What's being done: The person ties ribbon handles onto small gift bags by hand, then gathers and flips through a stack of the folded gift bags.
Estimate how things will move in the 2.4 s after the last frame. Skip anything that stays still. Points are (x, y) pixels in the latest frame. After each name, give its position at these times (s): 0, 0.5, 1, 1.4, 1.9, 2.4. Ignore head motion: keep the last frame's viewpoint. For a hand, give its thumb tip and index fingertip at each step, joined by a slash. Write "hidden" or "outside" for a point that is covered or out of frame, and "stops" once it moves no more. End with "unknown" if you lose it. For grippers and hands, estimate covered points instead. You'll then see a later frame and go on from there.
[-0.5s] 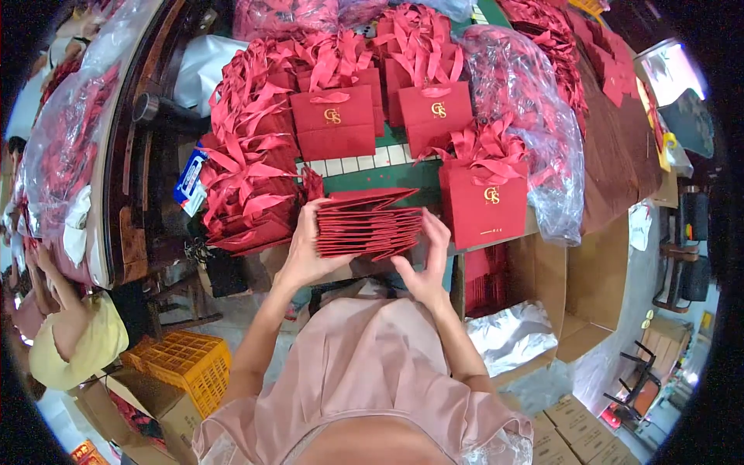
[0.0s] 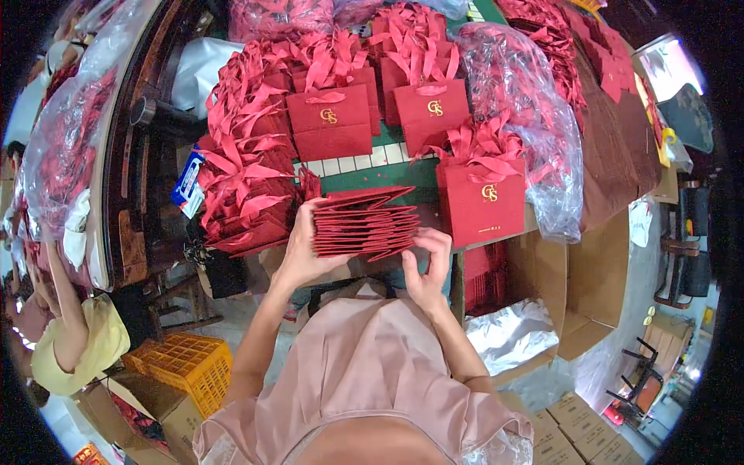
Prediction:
left hand: (351, 254)/(325, 202) (352, 254)/(324, 201) (351, 253)/(326, 200) (353, 250)/(331, 200) (350, 257)/(312, 198) (353, 254)/(346, 218)
right hand: (403, 252)/(416, 240) (402, 254)/(420, 229) (411, 240)/(423, 192) (383, 261)/(401, 213) (383, 250)/(402, 225) (396, 245)/(407, 190)

